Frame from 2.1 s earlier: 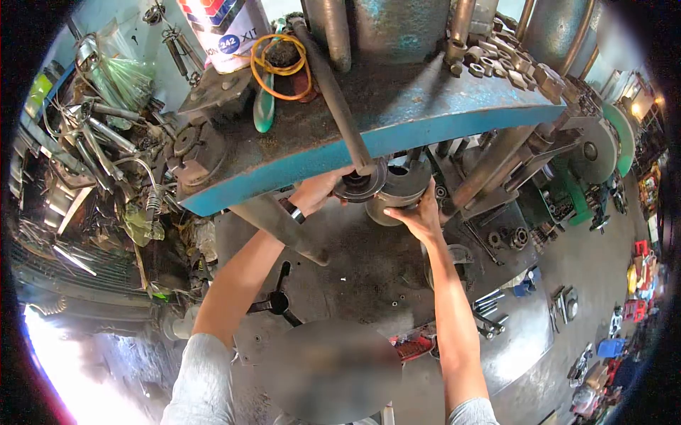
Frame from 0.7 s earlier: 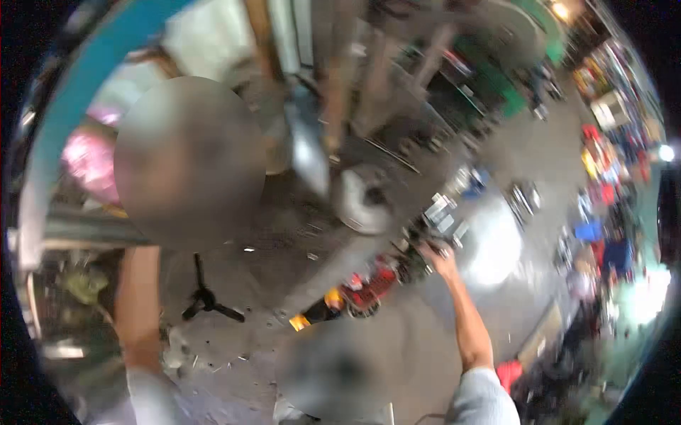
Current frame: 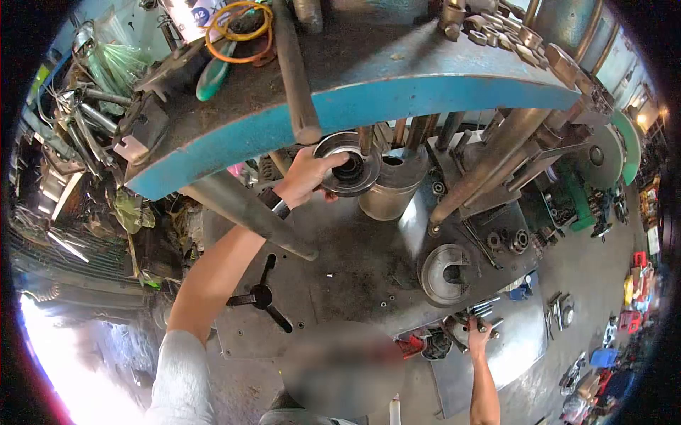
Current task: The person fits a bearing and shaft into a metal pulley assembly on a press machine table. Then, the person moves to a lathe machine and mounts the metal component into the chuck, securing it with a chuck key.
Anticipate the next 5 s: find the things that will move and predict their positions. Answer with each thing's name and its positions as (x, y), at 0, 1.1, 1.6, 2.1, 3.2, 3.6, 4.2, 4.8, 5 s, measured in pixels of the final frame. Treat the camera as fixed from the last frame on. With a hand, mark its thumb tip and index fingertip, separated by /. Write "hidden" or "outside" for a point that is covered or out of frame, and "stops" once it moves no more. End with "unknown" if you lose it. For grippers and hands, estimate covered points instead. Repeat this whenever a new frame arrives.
shiny steel pulley drum with geared shaft: (346, 165) (347, 163) (341, 163) (347, 162) (262, 281) (239, 316) (322, 322) (321, 328) (321, 330)
left hand: (348, 155)/(347, 159) (346, 156)/(349, 160) (341, 154)/(340, 160) (345, 155)/(343, 157) (249, 175)/(267, 183) (221, 310)/(241, 322) (270, 319)/(274, 326) (322, 333)/(324, 314) (320, 333)/(323, 314)
right hand: (471, 319)/(478, 319) (473, 320)/(471, 325) (473, 323)/(470, 327) (481, 328)/(479, 328) (421, 328)/(426, 320) (265, 339)/(274, 313) (311, 305)/(336, 298) (342, 329)/(346, 321) (338, 331)/(343, 322)

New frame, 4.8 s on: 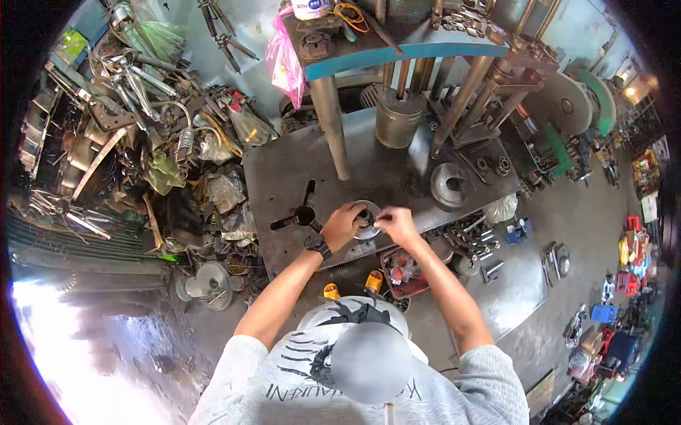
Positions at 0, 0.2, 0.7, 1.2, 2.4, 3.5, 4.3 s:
thick round slotted steel plate: (449, 185) (449, 185) (449, 185) (449, 185) (449, 182) (387, 179) (449, 175)
right hand: (378, 224)/(379, 218) (374, 228)/(377, 220) (370, 226)/(378, 222) (369, 221)/(377, 230) (430, 187)/(445, 183) (384, 188)/(390, 180) (442, 185)/(449, 172)

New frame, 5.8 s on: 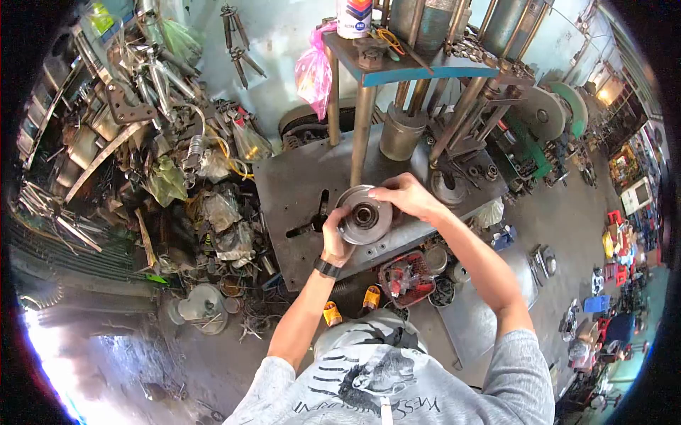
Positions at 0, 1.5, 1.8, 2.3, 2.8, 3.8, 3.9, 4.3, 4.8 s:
shiny steel pulley drum with geared shaft: (364, 215) hidden hidden (392, 115) (388, 115) (387, 114) stops
left hand: (342, 207)/(356, 203) (368, 112)/(370, 111) (373, 104)/(376, 108) (386, 108)/(384, 112) (384, 110)/(383, 112) (386, 109)/(385, 114) (385, 110)/(384, 114) (386, 109)/(384, 113) (382, 111)/(380, 119)
right hand: (372, 193)/(378, 201) (482, 241)/(479, 246) (483, 259)/(485, 257) (475, 243)/(475, 245) (473, 233)/(475, 236) (474, 235)/(473, 243) (474, 237)/(472, 246) (471, 243)/(473, 243) (472, 236)/(471, 240)

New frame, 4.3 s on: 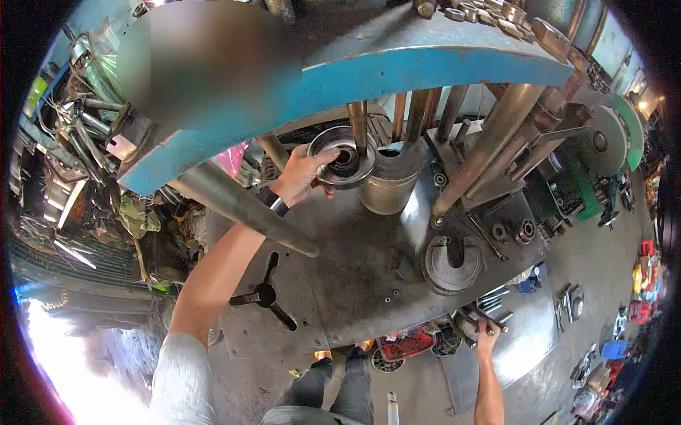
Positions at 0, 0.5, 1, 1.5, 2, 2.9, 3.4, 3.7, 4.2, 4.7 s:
shiny steel pulley drum with geared shaft: (342, 156) (340, 160) (344, 158) (343, 157) (267, 170) outside outside hidden hidden hidden
left hand: (336, 149)/(341, 153) (334, 150)/(336, 162) (334, 153)/(337, 152) (335, 151)/(340, 156) (239, 167)/(254, 172) outside outside unknown
right hand: (479, 320)/(482, 318) (479, 317)/(478, 321) (486, 324)/(484, 325) (489, 337)/(486, 340) (485, 325)/(485, 324) outside outside unknown

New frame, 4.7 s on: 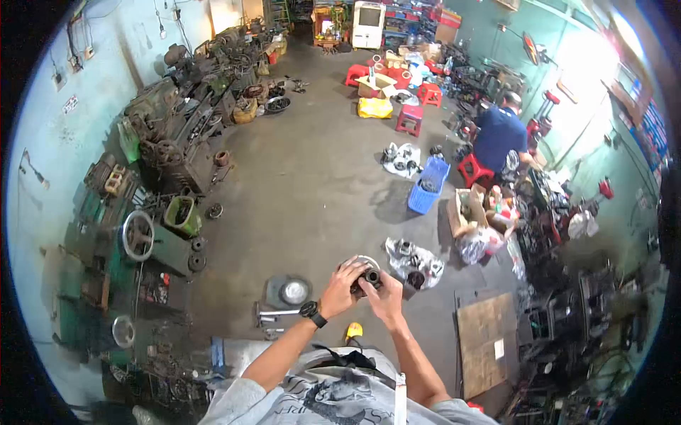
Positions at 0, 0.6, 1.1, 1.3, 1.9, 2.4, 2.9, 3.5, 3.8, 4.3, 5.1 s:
shiny steel pulley drum with geared shaft: (363, 275) (354, 106) (363, 125) (361, 132) (345, 114) (336, 64) (325, 42) (303, 39) (298, 42) (305, 49) (326, 77)
dark round clutch shoe assembly: hidden (400, 163) (400, 163) (400, 163) (405, 162) (365, 82) (343, 43) (316, 28) (303, 26) (295, 46) (319, 84)
left hand: (361, 292)/(366, 267) (356, 110)/(355, 105) (358, 121)/(364, 124) (357, 129)/(362, 132) (339, 113)/(345, 113) (329, 63)/(335, 64) (320, 43)/(324, 42) (299, 40)/(300, 40) (294, 43)/(295, 43) (305, 50)/(306, 51) (325, 76)/(326, 77)
right hand: (362, 282)/(370, 279) (359, 103)/(360, 103) (397, 151)/(401, 153) (395, 160)/(403, 161) (401, 153)/(406, 156) (369, 75)/(365, 77) (346, 36)/(342, 39) (318, 25)/(316, 27) (304, 24)/(301, 27) (297, 46)/(292, 49) (320, 81)/(318, 84)

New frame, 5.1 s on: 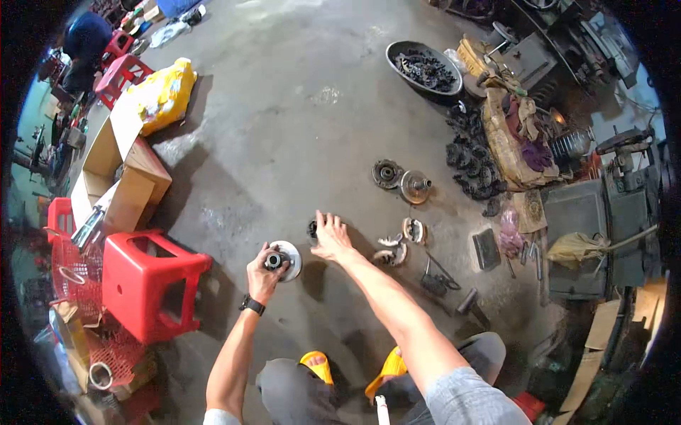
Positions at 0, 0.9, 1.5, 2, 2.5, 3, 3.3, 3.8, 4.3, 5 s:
shiny steel pulley drum with geared shaft: (280, 260) (353, 243) hidden hidden hidden hidden hidden hidden hidden hidden
dark round clutch shoe assembly: (318, 228) (387, 231) hidden hidden hidden hidden hidden hidden hidden hidden
brownish metal pulley drum with hollow shaft: (415, 186) (489, 235) hidden hidden hidden hidden hidden hidden hidden hidden
left hand: (287, 264)/(277, 253) (430, 327)/(432, 295) unknown
right hand: (318, 250)/(324, 212) (521, 240)/(525, 230) unknown

